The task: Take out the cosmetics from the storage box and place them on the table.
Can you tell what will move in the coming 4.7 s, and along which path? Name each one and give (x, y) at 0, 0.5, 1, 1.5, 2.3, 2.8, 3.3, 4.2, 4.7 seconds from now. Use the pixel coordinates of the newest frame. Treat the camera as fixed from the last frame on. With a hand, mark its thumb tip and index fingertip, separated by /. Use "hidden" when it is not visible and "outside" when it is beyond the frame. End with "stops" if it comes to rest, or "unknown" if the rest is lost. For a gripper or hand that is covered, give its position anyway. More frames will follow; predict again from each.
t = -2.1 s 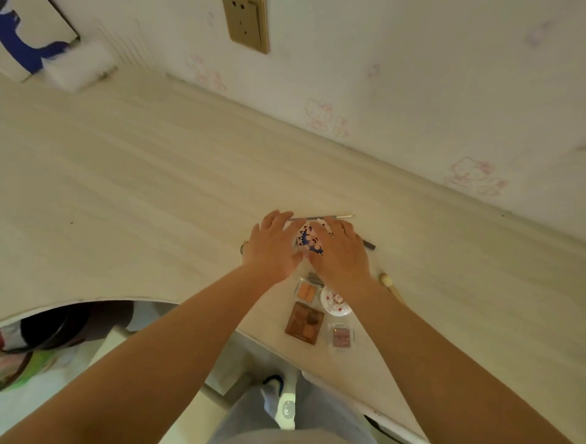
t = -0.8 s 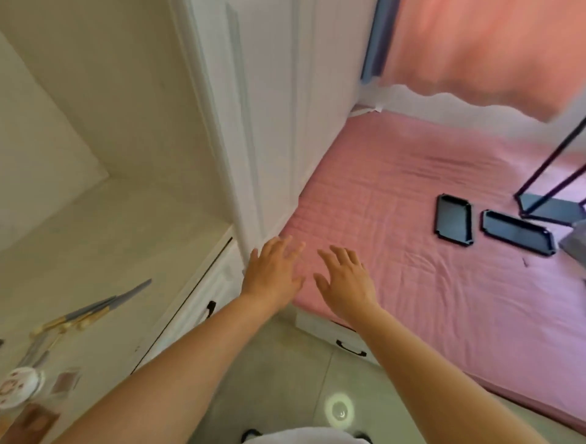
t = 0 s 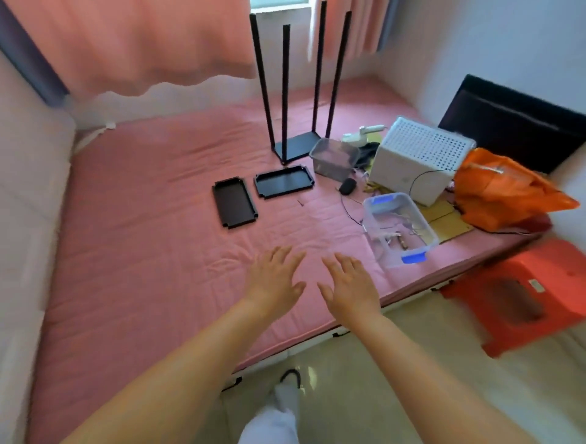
bunch of lip cosmetics (pink, red and black tubes): (390, 237) (390, 237) (390, 237) (390, 237) (379, 236) (379, 231) (381, 228) (386, 210) (368, 191)
brown tube and slim lettered makeup pencil: (402, 242) (402, 242) (402, 242) (402, 242) (391, 239) (391, 239) (399, 241) (402, 220) (404, 188)
left hand: (305, 277)/(302, 245) (370, 222)/(372, 203) (394, 210)/(392, 202) (386, 227)/(385, 223) (374, 239)/(372, 238) (372, 234)/(368, 231) (376, 229)/(373, 229) (394, 215)/(390, 216) (378, 195)/(369, 198)
right hand: (318, 279)/(324, 253) (396, 232)/(404, 223) (424, 224)/(421, 219) (409, 240)/(407, 240) (392, 243)/(396, 242) (389, 245)/(396, 244) (395, 244)/(395, 248) (392, 218)/(397, 229) (393, 194)/(399, 192)

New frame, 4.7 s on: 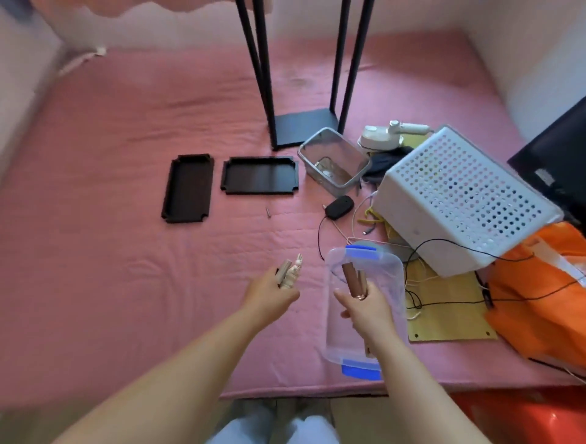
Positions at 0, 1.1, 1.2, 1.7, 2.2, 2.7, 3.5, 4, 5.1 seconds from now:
bunch of lip cosmetics (pink, red and black tubes): (288, 274) outside outside hidden hidden hidden outside outside hidden
brown tube and slim lettered makeup pencil: (356, 286) outside outside outside outside hidden outside outside outside
left hand: (295, 291)/(287, 286) outside outside outside unknown
right hand: (334, 288)/(346, 289) outside outside outside unknown

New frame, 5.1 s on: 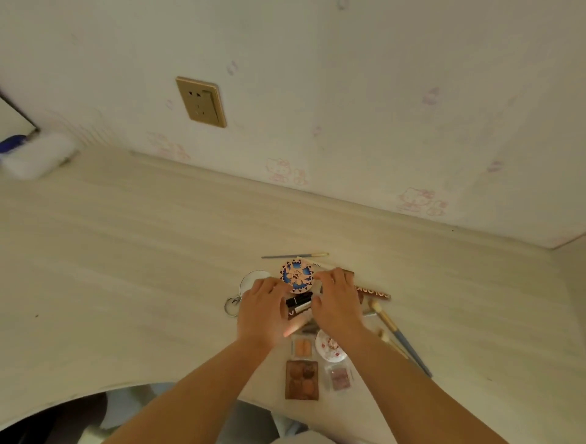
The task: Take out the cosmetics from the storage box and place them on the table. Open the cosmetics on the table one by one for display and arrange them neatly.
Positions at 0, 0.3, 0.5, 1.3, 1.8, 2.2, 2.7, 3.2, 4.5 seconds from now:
silver round compact with key ring: (255, 284) (266, 289) (266, 289) (221, 234) (171, 210) (137, 193) (158, 185) (169, 201) (136, 249)
left hand: (281, 295)/(290, 284) (272, 302)/(276, 275) (267, 297)/(273, 269) (228, 248)/(224, 215) (170, 222)/(171, 183) (135, 208)/(142, 170) (158, 201)/(160, 166) (164, 211)/(157, 178) (132, 242)/(126, 217)
right hand: (314, 290)/(314, 271) (300, 287)/(300, 271) (291, 290)/(293, 277) (245, 235)/(236, 244) (189, 198)/(168, 214) (156, 184)/(128, 190) (174, 182)/(145, 182) (184, 200)/(167, 197) (133, 262)/(139, 247)

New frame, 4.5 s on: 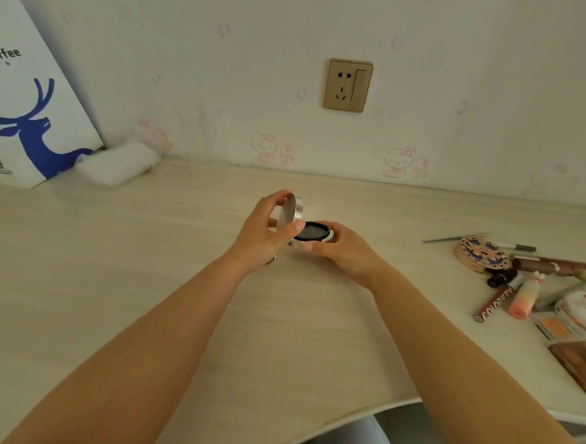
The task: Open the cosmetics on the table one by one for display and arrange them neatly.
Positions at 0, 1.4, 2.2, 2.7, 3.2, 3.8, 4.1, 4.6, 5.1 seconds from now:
silver round compact with key ring: (305, 226) (312, 188) (314, 176) stops
rose-gold compact with blue pattern: (483, 254) (483, 254) (483, 254) (483, 254) (483, 254) (484, 251) (469, 237) (347, 232) (309, 225)
left hand: (300, 218)/(292, 188) (309, 188)/(299, 180) (313, 181)/(297, 164) (341, 229)/(340, 212) (465, 267)/(468, 238) (497, 262)/(475, 225) (489, 255)/(462, 210) (364, 252)/(345, 208) (328, 238)/(308, 199)
right hand: (300, 244)/(303, 227) (309, 202)/(326, 191) (317, 191)/(339, 179) (356, 234)/(344, 231) (494, 267)/(482, 256) (510, 273)/(499, 256) (502, 240)/(495, 227) (364, 220)/(343, 230) (325, 224)/(321, 233)

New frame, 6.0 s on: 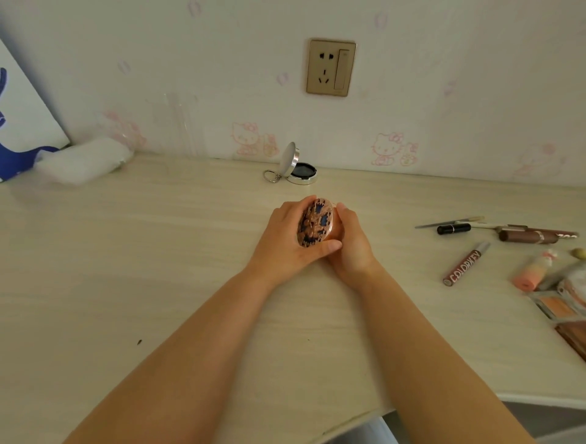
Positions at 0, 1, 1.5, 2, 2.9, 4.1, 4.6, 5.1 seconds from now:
rose-gold compact with blue pattern: (317, 222) (322, 223) (312, 223) (319, 227) (338, 209) (344, 174) stops
left hand: (340, 237)/(315, 192) (328, 219)/(317, 198) (308, 205)/(305, 195) (312, 213)/(303, 188) (326, 214)/(323, 195) (336, 175)/(327, 173) (334, 186)/(328, 186) (429, 243)/(427, 251)
right hand: (334, 206)/(303, 212) (331, 218)/(301, 214) (342, 217)/(327, 215) (308, 245)/(323, 235) (327, 225)/(347, 221) (339, 182)/(357, 186) (367, 198)/(372, 193) (473, 244)/(454, 235)

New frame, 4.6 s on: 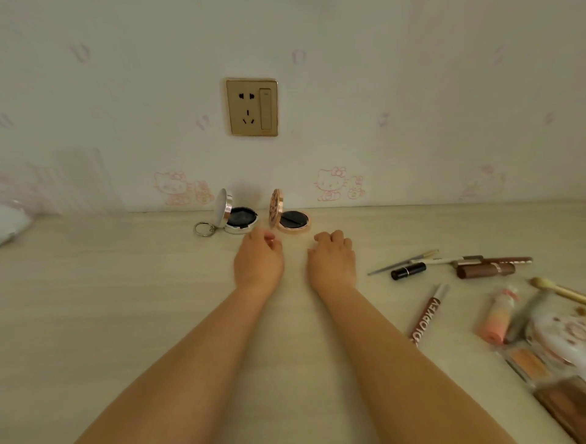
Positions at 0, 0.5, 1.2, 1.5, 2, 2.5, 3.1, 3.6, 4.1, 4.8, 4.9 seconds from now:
white round compact with red pattern: (561, 337) (561, 337) (564, 332) (557, 302) (324, 278) (286, 289) (285, 295) (285, 298) (279, 289) (290, 279) (291, 269)
left hand: (275, 234)/(270, 234) (380, 304)/(380, 312) outside/(544, 306) outside/(539, 280) (330, 263)/(316, 280) (286, 285)/(281, 253) (300, 296)/(280, 265) (281, 296)/(271, 266) (274, 284)/(260, 264) (288, 270)/(281, 254) (292, 261)/(279, 243)
right hand: (314, 243)/(320, 235) (428, 307)/(405, 297) outside outside (308, 299)/(328, 243) (302, 259)/(261, 289) (298, 265)/(267, 304) (309, 261)/(261, 305) (273, 307)/(282, 274) (279, 302)/(306, 275) (280, 286)/(308, 263)

